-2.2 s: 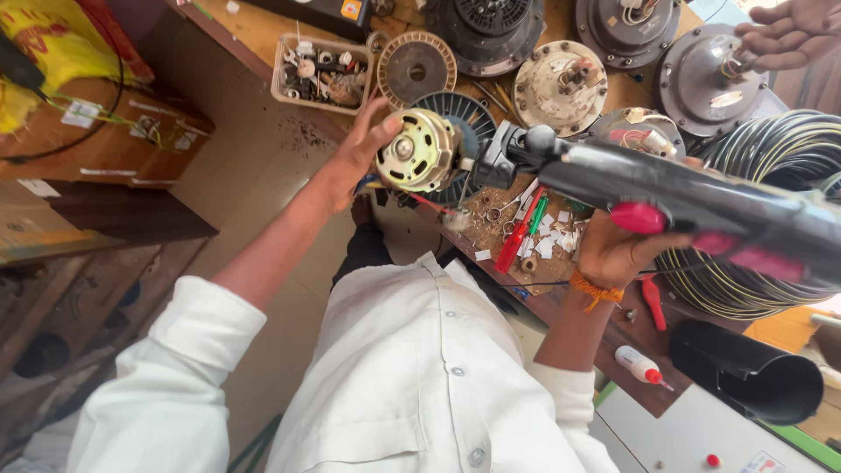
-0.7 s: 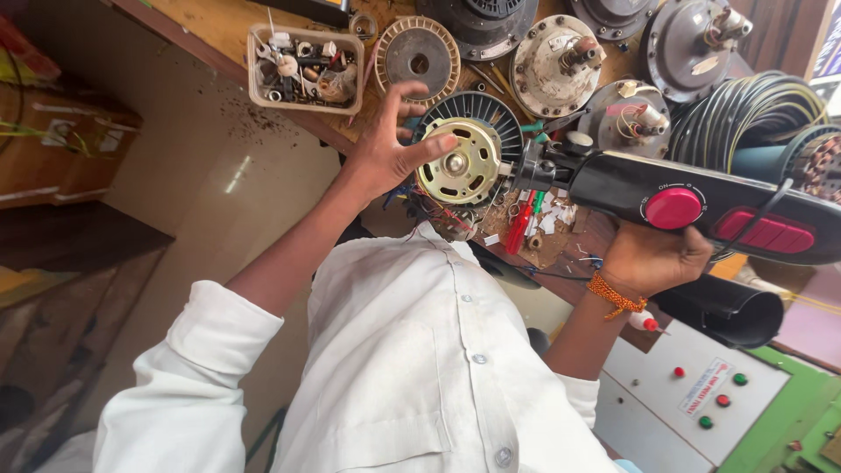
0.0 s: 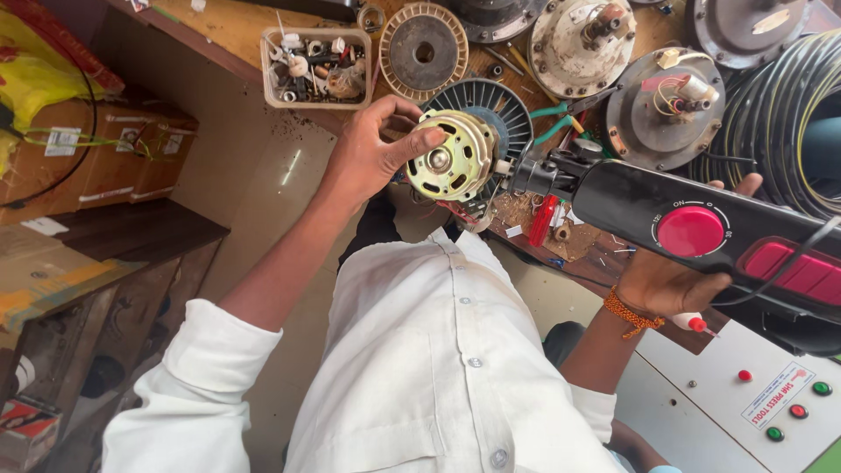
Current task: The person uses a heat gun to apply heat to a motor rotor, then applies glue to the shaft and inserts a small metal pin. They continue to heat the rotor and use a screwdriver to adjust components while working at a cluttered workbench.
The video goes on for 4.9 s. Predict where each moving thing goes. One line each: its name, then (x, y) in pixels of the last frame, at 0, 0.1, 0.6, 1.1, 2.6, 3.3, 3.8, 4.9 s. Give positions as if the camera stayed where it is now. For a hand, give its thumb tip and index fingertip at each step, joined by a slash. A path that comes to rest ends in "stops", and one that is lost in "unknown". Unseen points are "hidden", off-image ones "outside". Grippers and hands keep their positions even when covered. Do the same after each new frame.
fan motor with black control arm: (552, 179) (547, 180) (538, 190) (536, 202) (518, 193) (560, 195) (576, 200) (547, 164)
left hand: (438, 136)/(422, 125) (437, 132)/(421, 122) (430, 136)/(420, 114) (437, 107)/(423, 104) (457, 218)/(471, 207) (449, 142)/(444, 63) (483, 132)/(487, 64) (429, 131)/(411, 69)
right hand: (725, 278)/(762, 202) (734, 288)/(760, 208) (757, 286)/(753, 207) (779, 303)/(775, 228) (721, 256)/(691, 196) (738, 252)/(709, 210) (759, 275)/(769, 244) (717, 180)/(676, 159)

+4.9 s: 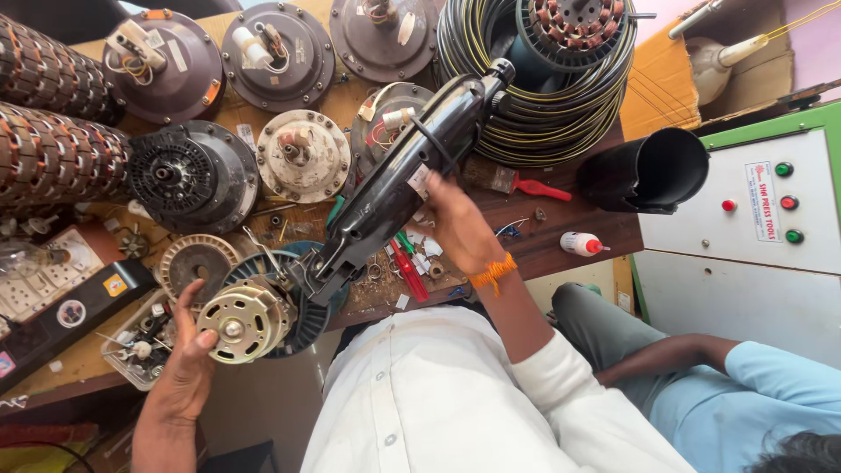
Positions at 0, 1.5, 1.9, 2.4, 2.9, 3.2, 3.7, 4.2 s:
fan motor with black control arm: (328, 269) (342, 257) (357, 221) (298, 257) (265, 235) (268, 217) (262, 237) (245, 258)
left hand: (215, 335)/(198, 288) (221, 322)/(206, 288) (216, 302)/(207, 261) (205, 313)/(216, 288) (305, 317)/(242, 318) (310, 278)/(251, 283) (271, 324)/(272, 311) (224, 382)/(227, 372)
right hand: (433, 183)/(413, 183) (494, 107)/(496, 100) (496, 181)/(491, 169) (256, 359)/(147, 322) (247, 331)/(142, 320) (251, 314)/(162, 299) (246, 328)/(143, 302) (240, 338)/(136, 310)

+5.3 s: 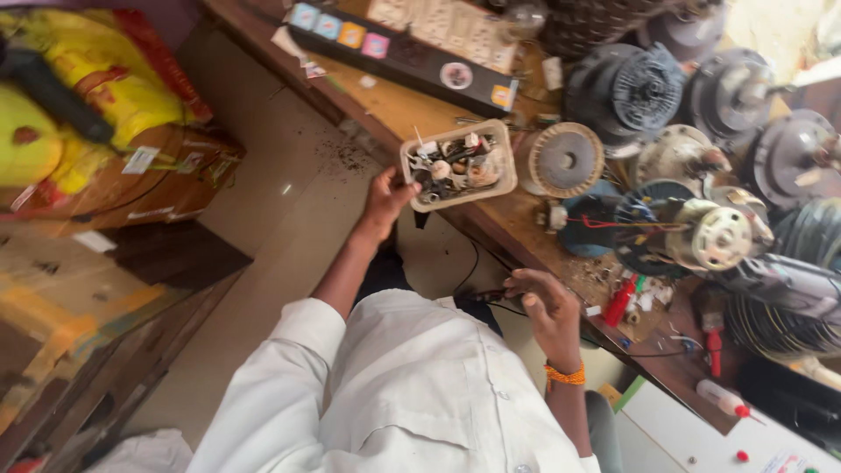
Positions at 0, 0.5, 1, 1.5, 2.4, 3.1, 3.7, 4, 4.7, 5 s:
plastic tub of small parts: (457, 166) (292, 218) (16, 364) (28, 338) hidden hidden hidden hidden hidden hidden
small metal bushing: hidden hidden hidden hidden hidden (502, 75) (627, 87) (729, 129) (698, 159) (730, 162)
left hand: (418, 187)/(418, 173) (281, 258)/(272, 246) (43, 377)/(40, 381) (169, 343)/(163, 342) (530, 106)/(545, 102) (501, 72)/(506, 76) (616, 82)/(619, 89) (720, 126)/(723, 131) (691, 160)/(692, 162) (723, 160)/(716, 168)
right hand: (528, 291)/(519, 274) (436, 264)/(432, 251) (386, 292)/(382, 281) (409, 314)/(407, 297) (551, 231)/(557, 226) (552, 114)/(558, 90) (783, 236)/(812, 218) outside outside outside

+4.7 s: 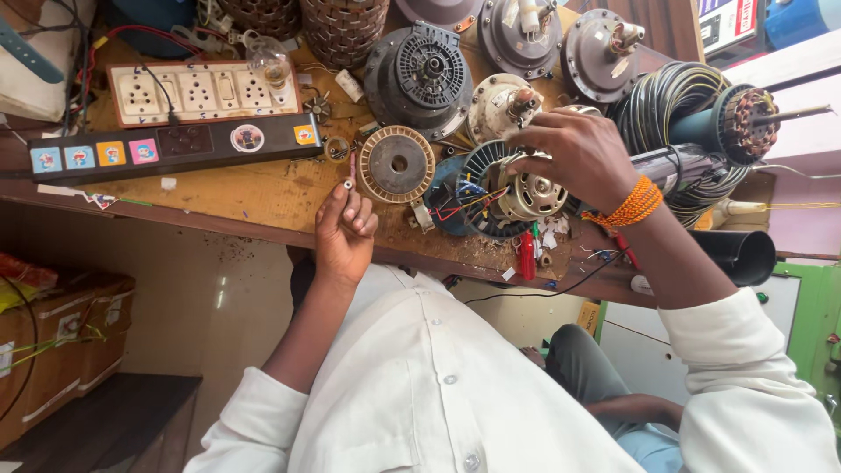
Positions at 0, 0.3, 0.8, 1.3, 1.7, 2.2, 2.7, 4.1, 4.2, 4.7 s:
green-handled screwdriver: (536, 236) (536, 236) (536, 236) (536, 236) (536, 236) (623, 244) (564, 173) (546, 187) (547, 186) (567, 163)
small metal bushing: (348, 184) (369, 175) (403, 190) (435, 204) (485, 130) hidden hidden hidden hidden hidden
left hand: (340, 190)/(348, 187) (360, 178)/(364, 185) (412, 200)/(422, 202) (430, 200)/(430, 201) (483, 128)/(481, 127) (485, 154)/(490, 149) (493, 171)/(495, 165) stops
right hand: (513, 165)/(517, 146) (503, 180)/(499, 165) (435, 209)/(437, 190) (504, 274)/(514, 250) (563, 219)/(570, 214) (610, 236)/(625, 232) (546, 167)/(573, 145) (521, 167)/(533, 159) (522, 164)/(535, 157) (530, 152)/(547, 131)

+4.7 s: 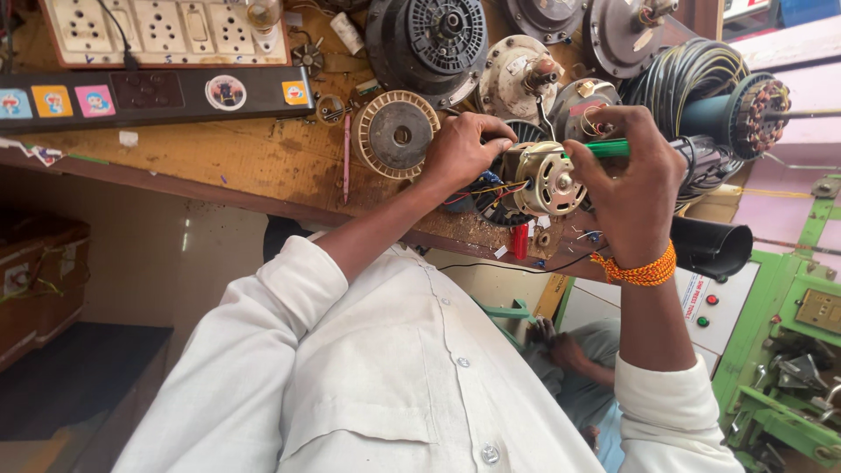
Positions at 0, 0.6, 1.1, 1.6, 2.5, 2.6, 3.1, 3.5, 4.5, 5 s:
fan motor with black control arm: (552, 180) (554, 179) (560, 176) (559, 176) (554, 170) (555, 170) (543, 170) (565, 160) (564, 156) (569, 155)
green-handled screwdriver: (598, 150) (593, 148) (591, 143) (597, 136) (599, 130) (596, 140) (605, 141) (639, 118) (627, 120) (613, 123)
left hand: (507, 145)/(509, 138) (506, 147)/(509, 139) (509, 153)/(511, 139) (507, 154)/(510, 141) (505, 150)/(496, 85) (506, 150)/(496, 82) (507, 146)/(497, 65) (509, 145)/(495, 67) (515, 141)/(509, 79) (516, 138)/(514, 79)
right hand: (569, 143)/(594, 121) (571, 142)/(603, 121) (578, 148)/(585, 116) (572, 142)/(596, 100) (571, 135)/(589, 97) (566, 135)/(583, 101) (576, 137)/(599, 93) (590, 125)/(612, 87) (583, 125)/(614, 101) (576, 125)/(605, 93)

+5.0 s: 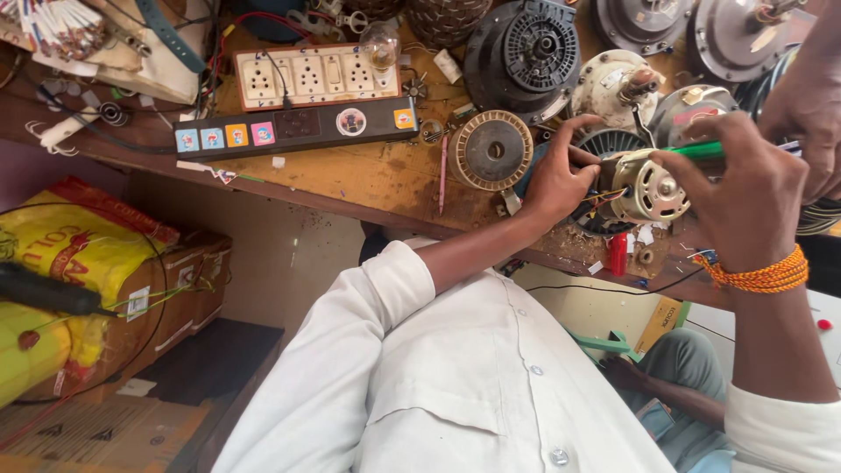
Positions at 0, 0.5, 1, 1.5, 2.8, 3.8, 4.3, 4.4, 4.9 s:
fan motor with black control arm: (652, 187) (643, 190) (652, 189) (655, 195) (625, 204) stops
green-handled screwdriver: (694, 152) (678, 160) (701, 158) (694, 166) (671, 131) (660, 151) (665, 158) (666, 160) (672, 169)
left hand: (594, 171)/(592, 114) (593, 173)/(587, 111) (594, 174)/(586, 115) (595, 175)/(587, 120) (463, 168)/(456, 150) outside outside outside (337, 208)/(338, 203)
right hand: (656, 156)/(686, 124) (653, 166)/(677, 129) (666, 157)/(698, 116) (674, 171)/(698, 130) (644, 145)/(662, 91) (635, 152)/(638, 149) unknown

